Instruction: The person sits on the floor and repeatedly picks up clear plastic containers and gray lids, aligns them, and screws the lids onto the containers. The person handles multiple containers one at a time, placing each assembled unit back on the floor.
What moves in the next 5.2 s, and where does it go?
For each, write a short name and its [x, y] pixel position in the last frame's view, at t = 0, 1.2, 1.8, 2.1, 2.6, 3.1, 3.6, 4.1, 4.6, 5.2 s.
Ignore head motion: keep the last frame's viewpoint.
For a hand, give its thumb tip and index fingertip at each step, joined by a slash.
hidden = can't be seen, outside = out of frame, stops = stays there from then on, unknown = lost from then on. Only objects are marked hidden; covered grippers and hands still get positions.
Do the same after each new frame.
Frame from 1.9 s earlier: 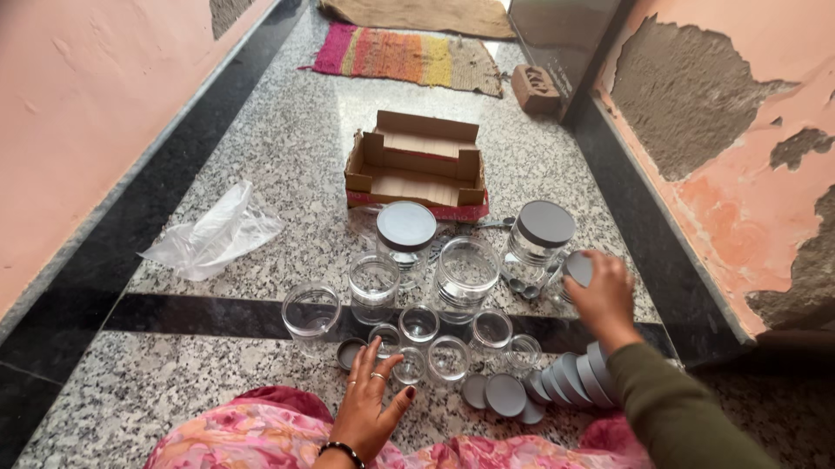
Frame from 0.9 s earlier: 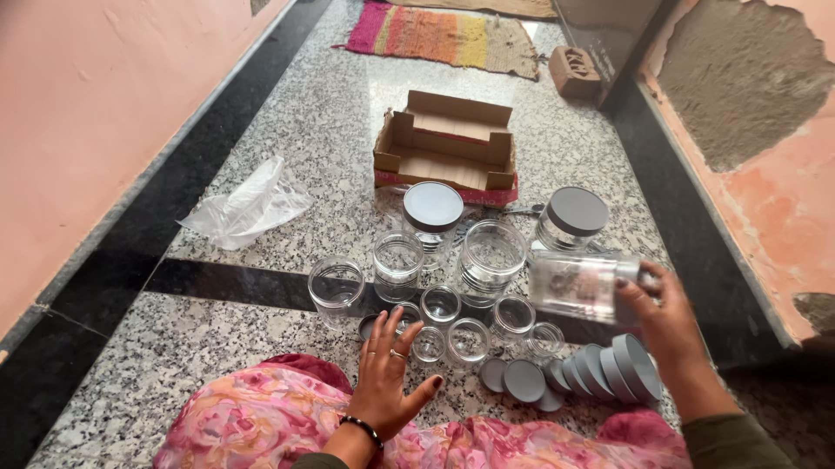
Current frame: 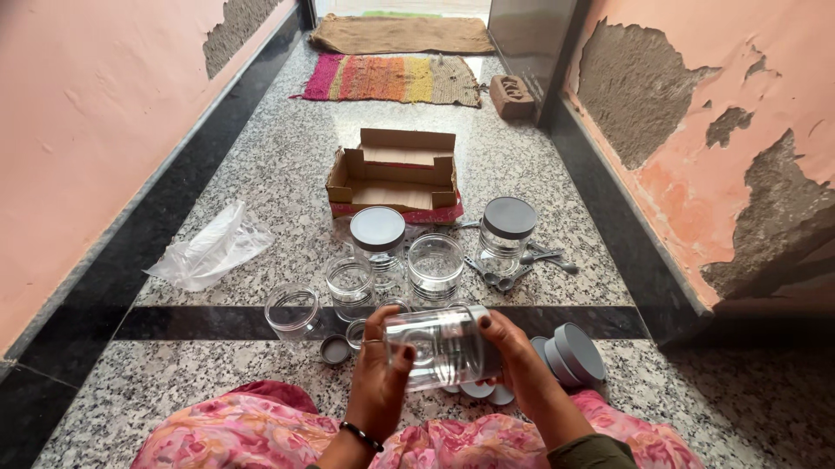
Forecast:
medium clear plastic jar: [431, 347] [415, 354] [419, 356] [426, 363] [426, 363] [437, 355] [437, 350] [428, 347] [468, 291] [522, 300]
medium gray lid: [484, 341] [463, 349] [469, 347] [482, 352] [479, 356] [562, 290] [598, 347] [612, 351] stops
left hand: [411, 342]/[399, 310] [375, 334]/[383, 326] [373, 332]/[394, 336] [381, 337]/[411, 347] [384, 338]/[404, 346] [384, 336]/[409, 343] [381, 334]/[410, 341] [374, 332]/[401, 338] [400, 335]/[384, 321] [382, 390]/[371, 347]
right hand: [487, 318]/[466, 325] [471, 385]/[459, 304] [467, 371]/[462, 303] [486, 389]/[462, 310] [474, 364]/[465, 314] [557, 296]/[565, 262] [579, 333]/[602, 331] [528, 301]/[532, 281] [499, 308]/[499, 310] [531, 309]/[536, 308]

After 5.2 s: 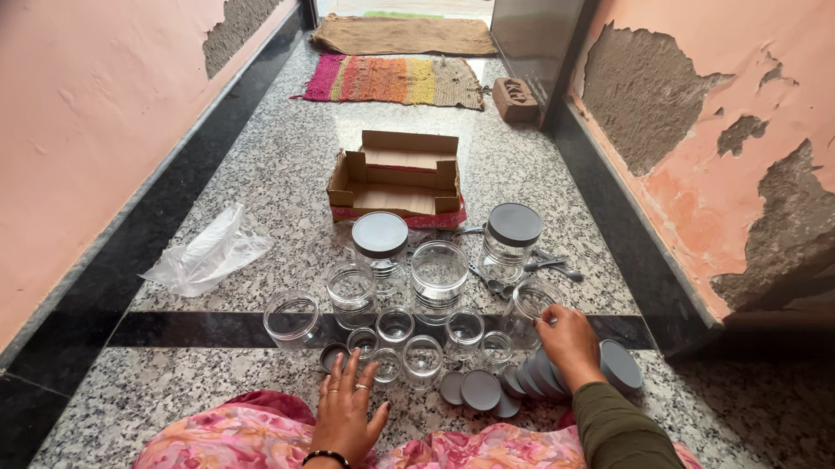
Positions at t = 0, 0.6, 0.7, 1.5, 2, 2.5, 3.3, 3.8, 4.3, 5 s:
large clear plastic jar: [508, 254] [508, 254] [508, 254] [508, 254] [508, 254] [508, 254] [508, 254] [508, 254] [505, 254] [515, 222]
large gray lid: [514, 223] [514, 223] [514, 223] [514, 223] [514, 223] [514, 223] [514, 223] [514, 223] [512, 222] [569, 203]
left hand: [385, 406]/[373, 360] [389, 410]/[375, 361] [390, 412]/[376, 363] [393, 418]/[385, 385] [395, 420]/[388, 377] [405, 427]/[403, 386] [402, 427]/[402, 380] [406, 416]/[399, 378] [406, 417]/[397, 375] [407, 414]/[399, 370]
right hand: [538, 322]/[543, 321] [528, 326]/[537, 306] [526, 327]/[534, 306] [474, 385]/[455, 337] [482, 379]/[455, 350] [496, 370]/[496, 357] [481, 378]/[482, 357] [514, 285]/[523, 271] [495, 242]/[512, 205] [541, 216]/[596, 173]

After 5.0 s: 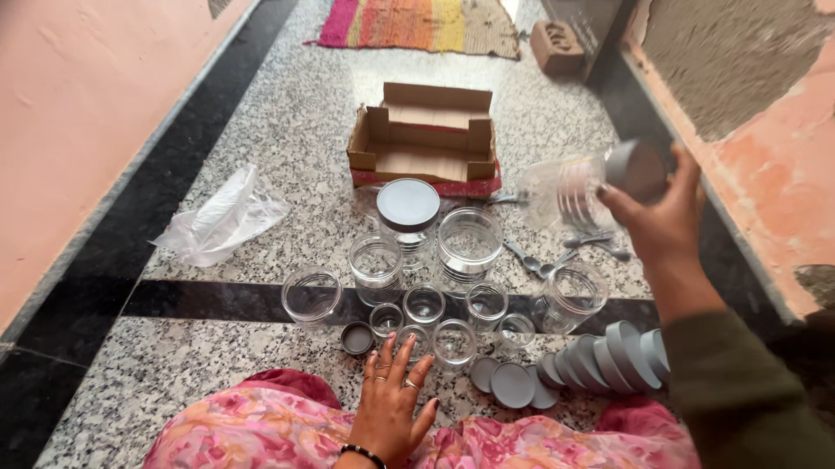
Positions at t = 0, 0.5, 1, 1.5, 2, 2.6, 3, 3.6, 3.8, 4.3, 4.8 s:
large clear plastic jar: [565, 194] [462, 339] [435, 379] [416, 382] [414, 378] [417, 381] [407, 380] [408, 383] [410, 380] [391, 351] [428, 341]
large gray lid: [635, 173] [541, 337] [511, 385] [492, 393] [491, 386] [496, 396] [487, 394] [493, 397] [496, 396] [532, 380] [522, 421]
left hand: [436, 401]/[427, 355] [437, 412]/[387, 315] [397, 392]/[377, 315] [364, 369]/[373, 335] [360, 362]/[371, 335] [367, 364]/[376, 328] [355, 363]/[368, 342] [354, 365]/[385, 362] [349, 366]/[373, 352] [324, 357]/[355, 338] [372, 339]/[384, 326]
right hand: [601, 189]/[678, 137] [542, 337]/[538, 289] [511, 380]/[489, 335] [495, 439]/[494, 319] [491, 427]/[488, 325] [498, 375]/[485, 335] [494, 406]/[490, 314] [495, 459]/[481, 335] [508, 424]/[494, 314] [540, 395]/[513, 307] [538, 463]/[483, 350]

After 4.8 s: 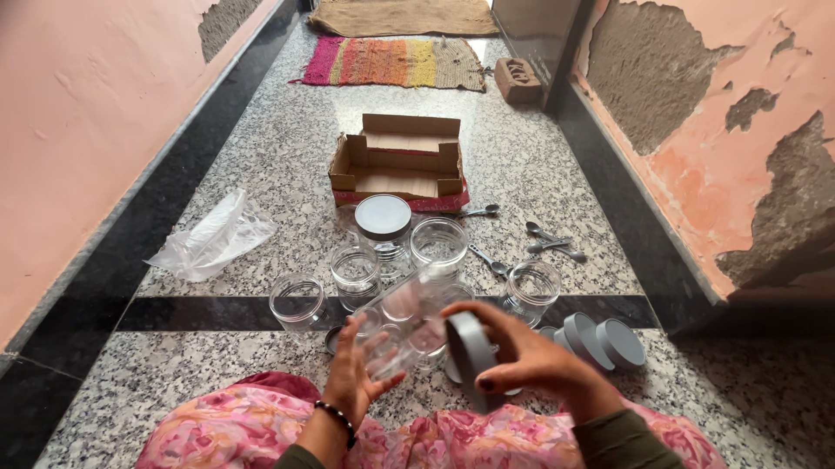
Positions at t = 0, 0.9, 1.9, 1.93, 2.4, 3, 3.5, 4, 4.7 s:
large clear plastic jar: [402, 322] [491, 228] [489, 235] stops
large gray lid: [472, 361] [500, 227] [558, 240] [566, 241] [581, 272] [571, 289] [579, 295] stops
large clear plastic jar: [386, 248] [386, 248] [386, 248] [386, 248] [386, 248] [386, 248] [386, 248] [381, 240] [371, 201]
large gray lid: [382, 215] [382, 215] [382, 215] [382, 215] [382, 215] [382, 215] [382, 215] [379, 213] [410, 177]
left hand: [353, 320]/[364, 317] [395, 363]/[381, 322] stops
right hand: [482, 385]/[444, 315] [495, 214]/[499, 210] [543, 233]/[572, 204] [551, 233]/[582, 209] [568, 269]/[600, 246] [554, 290]/[575, 276] [550, 218]/[555, 204] [359, 224]/[380, 181] [377, 199]/[409, 141]

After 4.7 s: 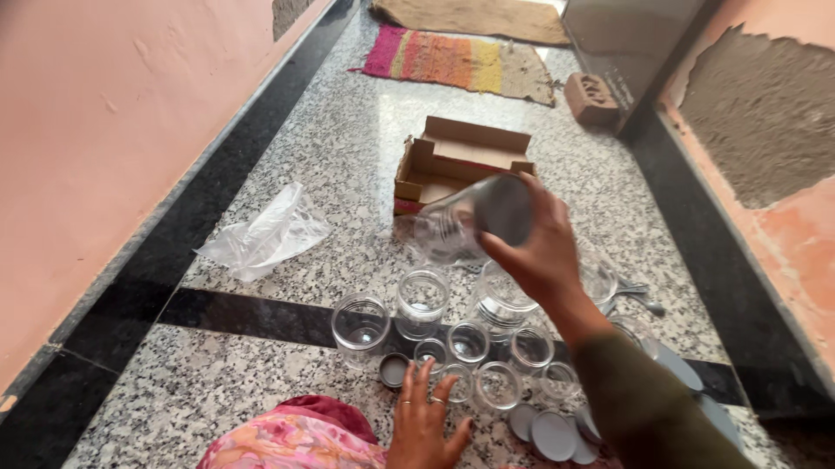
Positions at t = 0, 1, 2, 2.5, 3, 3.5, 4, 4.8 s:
large clear plastic jar: [450, 228] [499, 414] [473, 419] [478, 402] [490, 370] [514, 226] [455, 208] [451, 242]
large gray lid: [504, 211] [582, 421] [562, 422] [570, 399] [633, 443] [559, 282] [445, 248] [448, 284]
left hand: [466, 423]/[451, 373] [496, 454]/[447, 361] [423, 405]/[431, 385] [432, 390]/[442, 380] [437, 363]/[449, 354] [422, 381]/[399, 349] [419, 401]/[402, 365] [424, 404]/[407, 368]
right hand: [480, 242]/[524, 178] [589, 396]/[559, 376] [557, 435]/[549, 359] [566, 412]/[552, 336] outside/[576, 378] [568, 318]/[527, 244] [430, 265]/[432, 218] [427, 290]/[436, 254]

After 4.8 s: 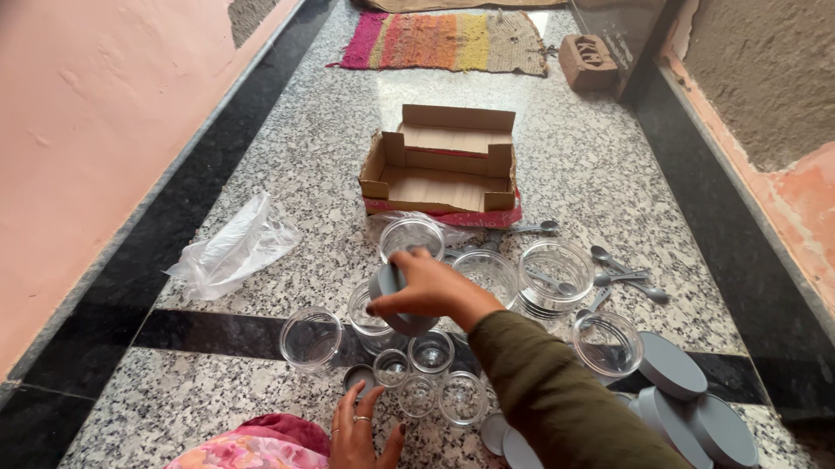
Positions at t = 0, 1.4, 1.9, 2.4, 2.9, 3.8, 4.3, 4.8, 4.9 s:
large gray lid: [398, 300] [668, 335] stops
small clear plastic jar: [533, 385] [533, 385] [533, 385] [533, 385] [533, 385] [533, 385] [539, 392] [525, 413] [525, 413]
small gray plastic spoon: [535, 228] [535, 228] [537, 224] [563, 225] [561, 231] [619, 272] [634, 344] stops
bunch of gray plastic spoons: [625, 276] [613, 266] [609, 263] [605, 259] [600, 255] [626, 284] [635, 355] stops
left hand: [397, 426]/[378, 387] [388, 411]/[371, 381] [383, 417]/[369, 392] [381, 421]/[371, 396] [384, 421]/[375, 396] [399, 410]/[386, 382] [407, 436]/[392, 399] [411, 465]/[393, 410] outside/[406, 407]
right hand: [368, 312]/[390, 265] [611, 278]/[623, 258] [570, 236]/[542, 213] [573, 259]/[575, 255] [581, 256]/[581, 225] [644, 280]/[625, 266] [536, 429]/[533, 406] [576, 389]/[592, 343] [584, 381]/[617, 333]

